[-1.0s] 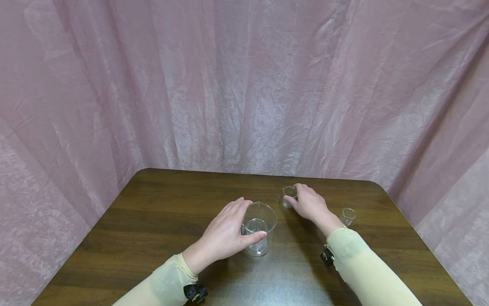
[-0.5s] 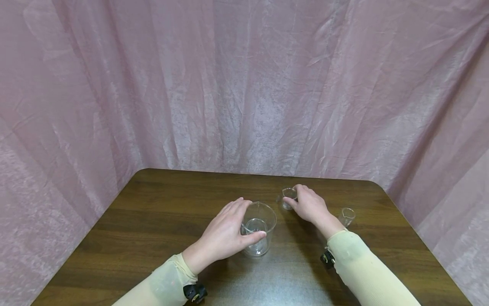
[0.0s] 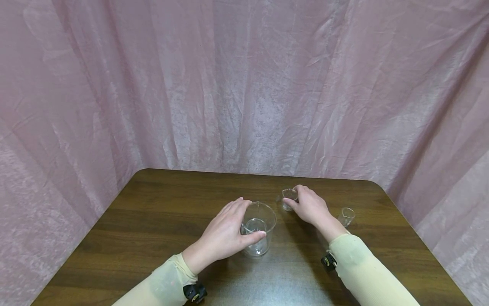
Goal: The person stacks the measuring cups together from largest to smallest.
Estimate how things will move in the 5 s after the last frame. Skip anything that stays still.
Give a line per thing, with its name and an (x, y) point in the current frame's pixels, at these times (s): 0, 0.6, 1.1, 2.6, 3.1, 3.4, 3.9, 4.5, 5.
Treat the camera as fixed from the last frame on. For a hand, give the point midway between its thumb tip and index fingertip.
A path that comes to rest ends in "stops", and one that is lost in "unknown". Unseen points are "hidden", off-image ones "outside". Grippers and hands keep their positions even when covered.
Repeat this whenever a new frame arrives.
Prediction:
right hand: (287, 195) (288, 196) (288, 197) (285, 199) (285, 199) (284, 198) (282, 197) (280, 196) (277, 197)

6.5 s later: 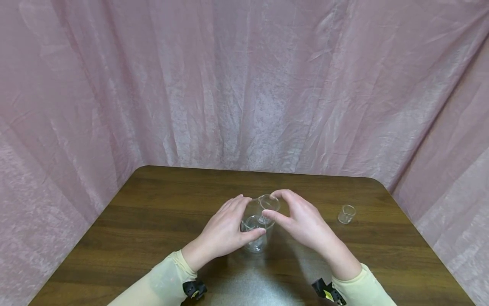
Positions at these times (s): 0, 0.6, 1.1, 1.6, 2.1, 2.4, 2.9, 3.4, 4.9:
small clear measuring cup: (268, 208) (266, 212) (265, 214) (264, 215) (264, 215) (264, 215) (262, 216) (261, 216) (258, 220)
right hand: (265, 204) (263, 208) (262, 210) (262, 211) (262, 211) (261, 210) (259, 211) (258, 211) (255, 213)

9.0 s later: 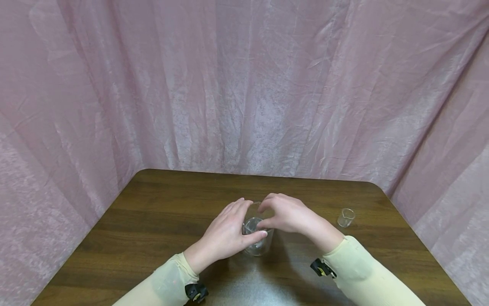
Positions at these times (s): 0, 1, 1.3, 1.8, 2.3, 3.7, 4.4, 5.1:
right hand: (256, 221) (265, 206) (269, 204) (277, 203) (286, 204) (309, 204) (319, 203) (328, 204)

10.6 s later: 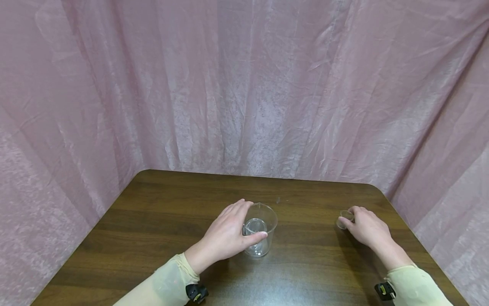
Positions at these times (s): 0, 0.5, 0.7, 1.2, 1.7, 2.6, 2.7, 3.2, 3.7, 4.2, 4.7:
smallest clear measuring cup: (345, 219) (345, 220) (345, 220) (343, 219) (339, 218) (329, 214) (328, 214) (323, 212) (317, 212) (312, 211) (310, 211)
right hand: (342, 214) (342, 215) (342, 215) (340, 215) (336, 213) (325, 209) (324, 209) (319, 209) (313, 208) (308, 207) (305, 207)

